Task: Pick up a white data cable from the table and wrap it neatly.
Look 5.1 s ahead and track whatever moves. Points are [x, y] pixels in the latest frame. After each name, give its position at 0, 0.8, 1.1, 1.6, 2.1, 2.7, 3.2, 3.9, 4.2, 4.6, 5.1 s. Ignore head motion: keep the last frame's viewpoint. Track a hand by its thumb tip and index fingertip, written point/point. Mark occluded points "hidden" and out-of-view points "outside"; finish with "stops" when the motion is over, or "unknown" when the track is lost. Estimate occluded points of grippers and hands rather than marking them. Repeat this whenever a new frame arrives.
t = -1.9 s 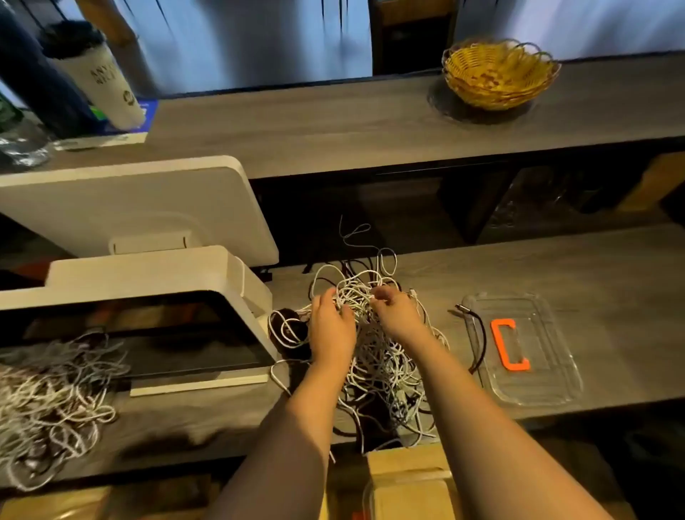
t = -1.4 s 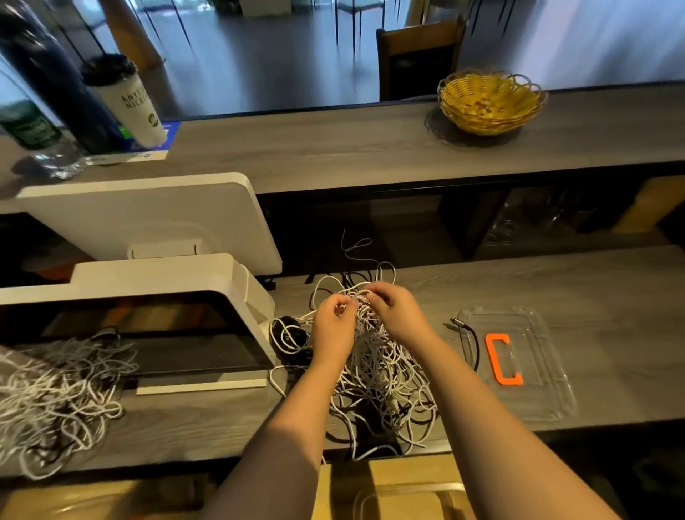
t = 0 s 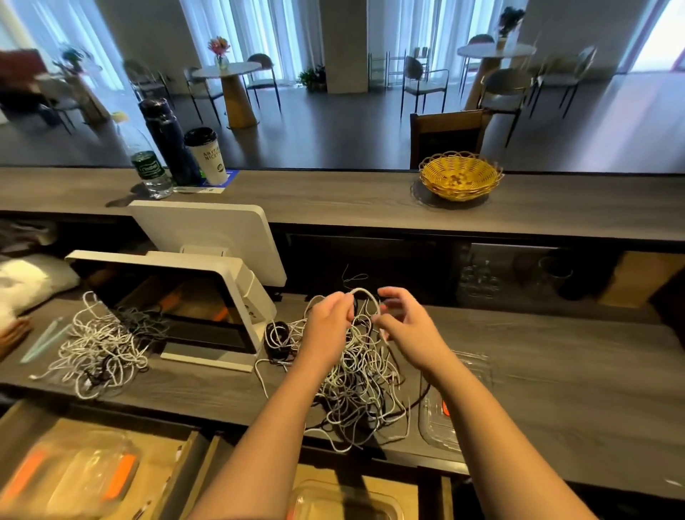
white data cable: [364, 293] [373, 330] [358, 347] [383, 351] [368, 361] [315, 359] [307, 348] [331, 363] [338, 373] [326, 352] [309, 344]
left hand: [349, 296]/[349, 317] [307, 322]/[307, 350] [351, 328]/[357, 357] [343, 334]/[338, 363] [358, 331]/[373, 334] [289, 312]/[331, 308] [297, 306]/[336, 324] [332, 336]/[357, 377] [349, 381]/[354, 412] [324, 346]/[355, 345] [291, 307]/[326, 298]
right hand: [372, 315]/[375, 293] [412, 322]/[410, 342] [355, 342]/[349, 356] [403, 340]/[403, 368] [376, 364]/[373, 373] [341, 380]/[335, 389] [305, 385]/[309, 403] [323, 365]/[335, 365] [349, 353]/[352, 355] [355, 346]/[355, 358] [329, 353]/[322, 364]

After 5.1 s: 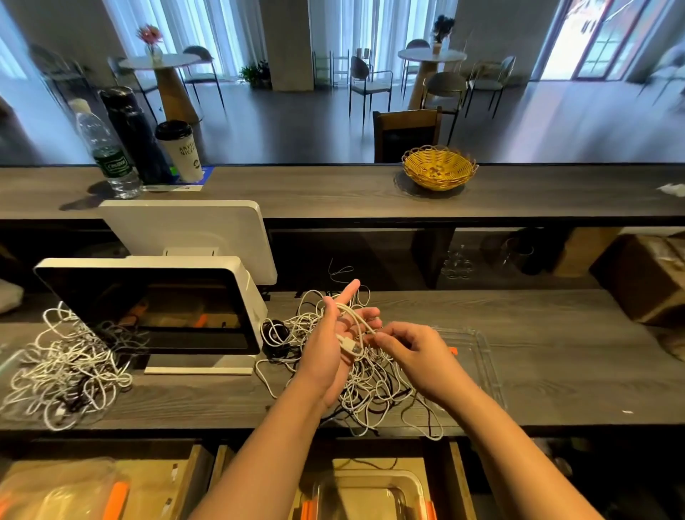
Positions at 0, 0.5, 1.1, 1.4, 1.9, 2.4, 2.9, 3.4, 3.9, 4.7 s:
white data cable: [351, 327] [338, 322] [359, 329] [373, 343] [388, 328] [375, 322] [347, 322] [346, 343] [373, 366] [379, 362]
left hand: [330, 293]/[361, 282] [315, 289]/[343, 276] [354, 281]/[384, 286] [371, 293]/[408, 328] [418, 338]/[416, 363] [382, 304]/[401, 304] [321, 290]/[347, 275] [326, 296]/[353, 291] [374, 319]/[408, 362] [366, 322]/[399, 313]
right hand: [372, 333]/[366, 345] [362, 351]/[364, 368] [357, 358]/[360, 373] [374, 345]/[372, 348] [400, 305]/[403, 304] [410, 305]/[415, 325] [384, 340]/[388, 361] [361, 374]/[364, 390] [370, 359]/[374, 365] [395, 335]/[394, 349]

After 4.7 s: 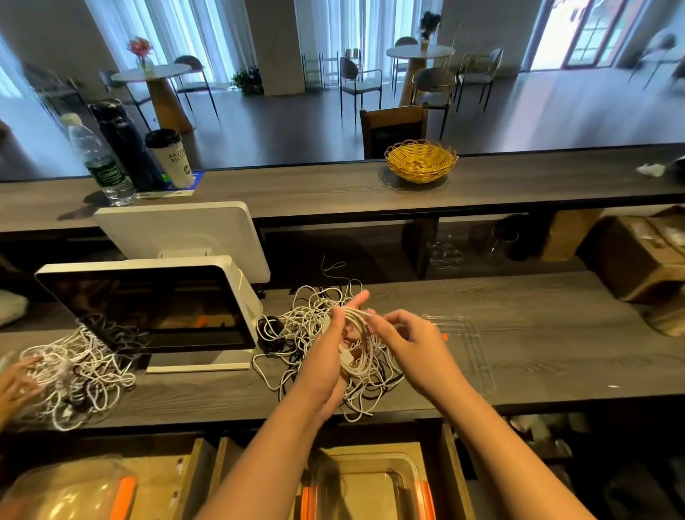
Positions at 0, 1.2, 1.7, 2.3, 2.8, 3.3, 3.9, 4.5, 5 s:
white data cable: [356, 341] [362, 350] [357, 349] [350, 338] [377, 350] [382, 320] [356, 334] [380, 317] [359, 311]
left hand: [342, 305]/[373, 296] [342, 319]/[360, 323] [344, 306]/[340, 344] [324, 301]/[329, 345] [377, 316]/[363, 359] [371, 317]/[381, 334] [351, 326]/[350, 339] [366, 327]/[376, 323] [346, 309]/[353, 316]
right hand: [370, 315]/[371, 330] [357, 370]/[360, 376] [378, 327]/[376, 334] [344, 367]/[357, 389] [380, 324]/[374, 328] [385, 332]/[377, 340] [361, 348]/[357, 352] [384, 320]/[382, 321] [352, 335]/[348, 330]

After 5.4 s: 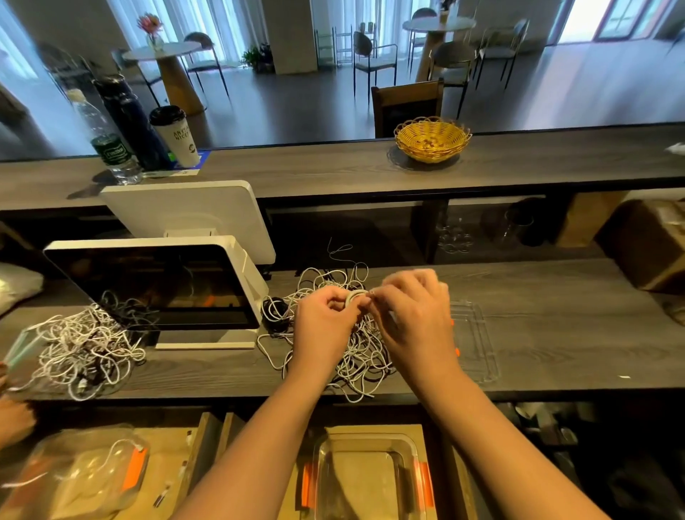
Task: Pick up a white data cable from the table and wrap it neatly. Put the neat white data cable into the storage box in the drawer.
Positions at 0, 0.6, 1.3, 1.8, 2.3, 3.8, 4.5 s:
white data cable: [359, 298] [366, 304] [371, 301] [374, 296] [381, 308] [362, 357] [352, 442]
left hand: [366, 296]/[362, 304] [360, 288]/[371, 299] [369, 297]/[375, 294] [364, 282]/[380, 286] [379, 305]/[392, 303] [363, 356]/[352, 343] [341, 447]/[342, 442]
right hand: [369, 298]/[372, 298] [376, 291]/[368, 278] [378, 296]/[373, 286] [378, 297]/[374, 290] [389, 308]/[381, 312] [369, 364]/[367, 355] [362, 454]/[359, 430]

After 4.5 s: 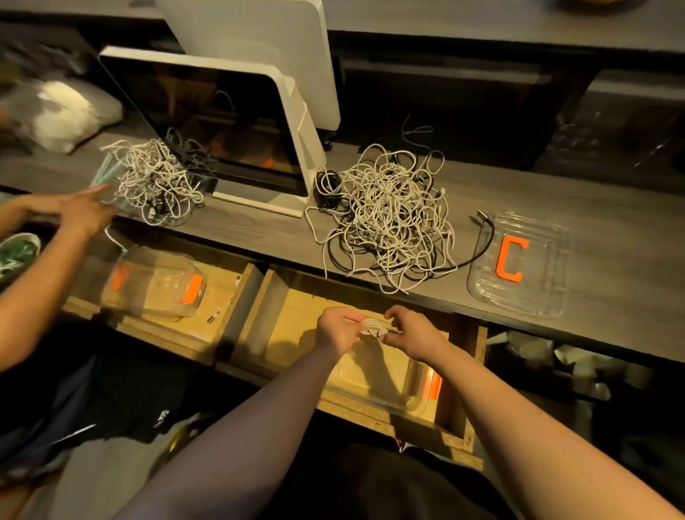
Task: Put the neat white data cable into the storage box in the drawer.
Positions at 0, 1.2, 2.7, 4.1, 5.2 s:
white data cable: [376, 327] [371, 376] stops
white data cable: hidden [364, 209] [486, 167] [413, 239] [389, 235]
left hand: [363, 327]/[364, 323] [342, 221]/[351, 221] [386, 184]/[402, 243] [328, 208]/[333, 241] [373, 197]/[400, 211]
right hand: [381, 339]/[384, 318] [386, 196]/[379, 205] [511, 164]/[509, 185] [469, 234]/[483, 258] [399, 246]/[406, 286]

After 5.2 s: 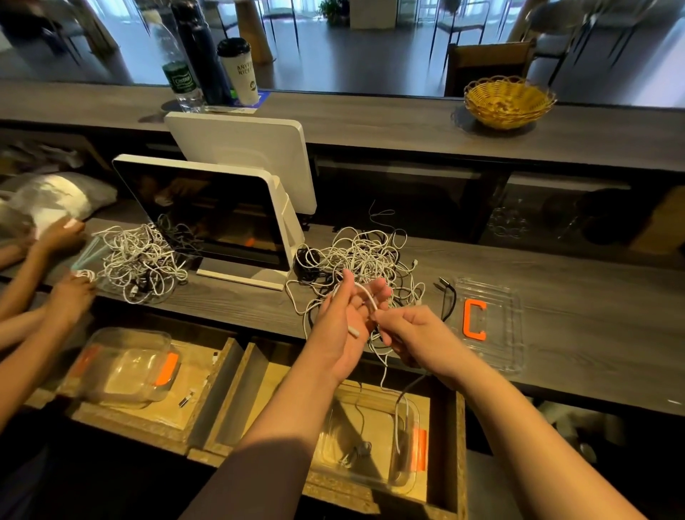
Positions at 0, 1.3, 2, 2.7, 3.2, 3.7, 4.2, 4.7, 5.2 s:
white data cable: [366, 300] [355, 318] [380, 329] [371, 311] [379, 309] [363, 319] [358, 325] [380, 309] [355, 294]
left hand: [351, 269]/[373, 280] [352, 291]/[369, 310] [391, 310]/[408, 324] [343, 273]/[375, 264] [350, 270]/[382, 263] [356, 261]/[386, 263] [393, 278]/[408, 319] [399, 326]/[392, 356] [357, 262]/[383, 275]
right hand: [375, 309]/[383, 343] [353, 309]/[355, 317] [397, 291]/[408, 304] [398, 321]/[404, 345] [400, 323]/[404, 346] [353, 345]/[370, 368] [363, 308]/[359, 316] [386, 295]/[408, 297] [400, 296]/[397, 311]

